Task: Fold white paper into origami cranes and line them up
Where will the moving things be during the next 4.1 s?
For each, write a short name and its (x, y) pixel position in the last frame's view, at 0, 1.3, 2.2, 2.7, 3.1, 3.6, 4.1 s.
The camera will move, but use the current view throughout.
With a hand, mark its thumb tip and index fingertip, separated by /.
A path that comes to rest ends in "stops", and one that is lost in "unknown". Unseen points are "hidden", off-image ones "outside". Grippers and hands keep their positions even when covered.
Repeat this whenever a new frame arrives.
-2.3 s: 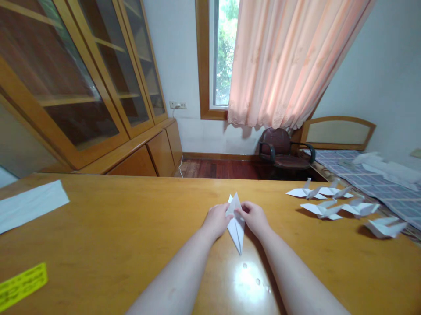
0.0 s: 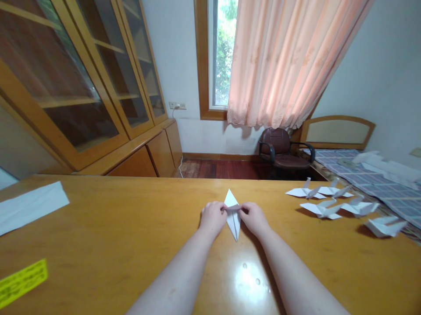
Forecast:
left hand: (224, 212)/(227, 211) (224, 211)/(229, 210) (231, 218)/(236, 213) (228, 213)/(233, 212) (228, 213)/(230, 210) (229, 211)/(229, 213) (228, 210)/(228, 213)
right hand: (241, 211)/(236, 211) (239, 211)/(240, 206) (236, 212)/(236, 208) (231, 216)/(233, 215) (238, 212)/(234, 212) stops

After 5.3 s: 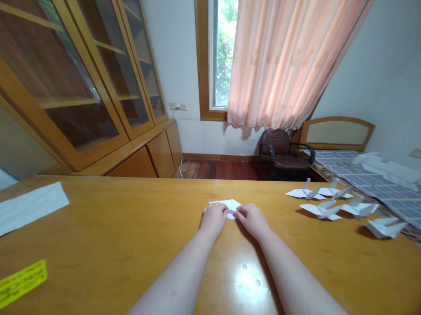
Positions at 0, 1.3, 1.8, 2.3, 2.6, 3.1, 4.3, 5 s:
left hand: (227, 211)/(228, 213) (223, 211)/(229, 210) (231, 213)/(233, 212) (231, 217)/(233, 207) (230, 216)/(230, 204) (229, 212)/(232, 209) stops

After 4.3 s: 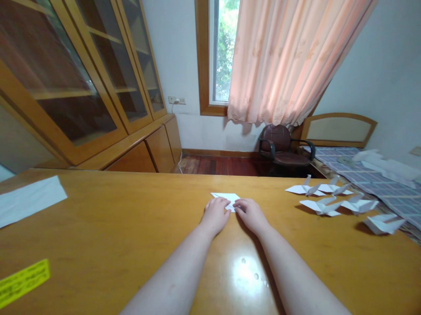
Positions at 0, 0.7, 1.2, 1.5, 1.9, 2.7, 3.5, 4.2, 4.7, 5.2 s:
partly folded white origami paper: (232, 201) (231, 200) (230, 201) (229, 201) (229, 201) (231, 204) (231, 206) (234, 210) stops
left hand: (229, 210)/(231, 203) (229, 210)/(233, 205) (228, 210)/(225, 198) (223, 207)/(216, 193) (225, 207)/(221, 194) (225, 205)/(226, 203) (228, 210)/(226, 202) (230, 212)/(233, 204) (229, 209)/(232, 206) (229, 210)/(232, 203)
right hand: (237, 208)/(233, 207) (234, 210)/(232, 208) (235, 210)/(232, 208) (235, 211)/(232, 209) (236, 210)/(232, 209) (235, 211)/(233, 202) (235, 212)/(234, 200) (239, 207)/(239, 200) (239, 207)/(237, 205) (236, 208)/(235, 210)

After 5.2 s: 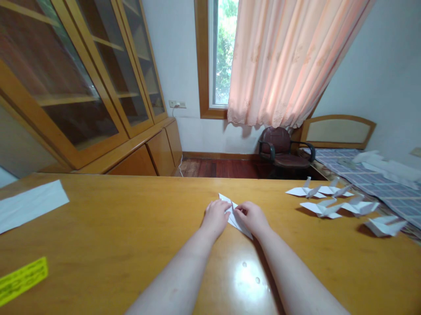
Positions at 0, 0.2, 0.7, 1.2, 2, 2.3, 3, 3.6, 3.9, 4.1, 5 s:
left hand: (230, 213)/(233, 205) (229, 213)/(233, 205) (229, 213)/(233, 207) (229, 212)/(232, 207) (229, 213)/(234, 206) (230, 215)/(233, 205) (232, 217)/(233, 204) (228, 212)/(222, 200) (228, 211)/(227, 203) (229, 211)/(230, 207) (229, 204)/(231, 202)
right hand: (237, 210)/(236, 212) (237, 210)/(236, 214) (237, 209)/(236, 214) (237, 209)/(236, 213) (236, 211)/(232, 213) (237, 211)/(234, 205) (239, 213)/(235, 203) (235, 214)/(235, 209) (234, 215)/(235, 211) (234, 214)/(235, 213) (232, 214)/(233, 202)

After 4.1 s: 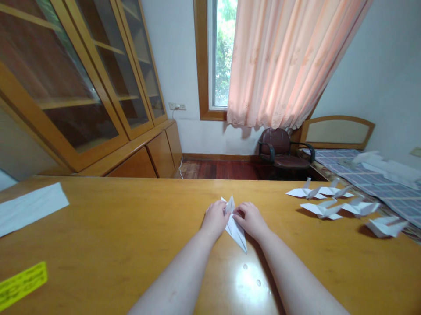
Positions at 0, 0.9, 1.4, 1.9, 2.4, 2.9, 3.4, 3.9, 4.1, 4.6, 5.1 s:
partly folded white origami paper: (232, 221) (230, 216) (234, 215) (238, 213) (234, 211) (233, 212) (233, 205) (233, 202) (233, 206) (236, 208) (237, 207)
left hand: (229, 213)/(230, 208) (230, 206)/(231, 204) (231, 207)/(230, 204) (237, 211)/(238, 212) (236, 210)/(236, 209) (233, 208)/(234, 204) (236, 210)/(235, 207) (235, 209)/(234, 207) (234, 208)/(236, 205) (235, 209)/(239, 208) (233, 205)/(234, 211)
right hand: (235, 215)/(235, 215) (233, 216)/(233, 203) (234, 211)/(234, 207) (239, 206)/(242, 208) (237, 207)/(236, 207) (236, 207)/(238, 208) (236, 208)/(237, 203) (237, 207)/(237, 207) (238, 205)/(239, 206) (238, 205)/(241, 200) (240, 203)/(240, 203)

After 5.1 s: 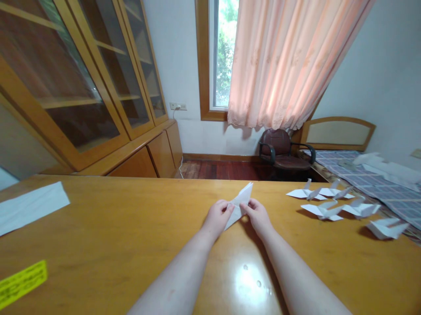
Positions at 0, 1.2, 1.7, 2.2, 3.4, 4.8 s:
partly folded white origami paper: (237, 207) (237, 218) stops
left hand: (234, 206)/(235, 212) (234, 212)/(238, 207) (236, 218)/(238, 208) stops

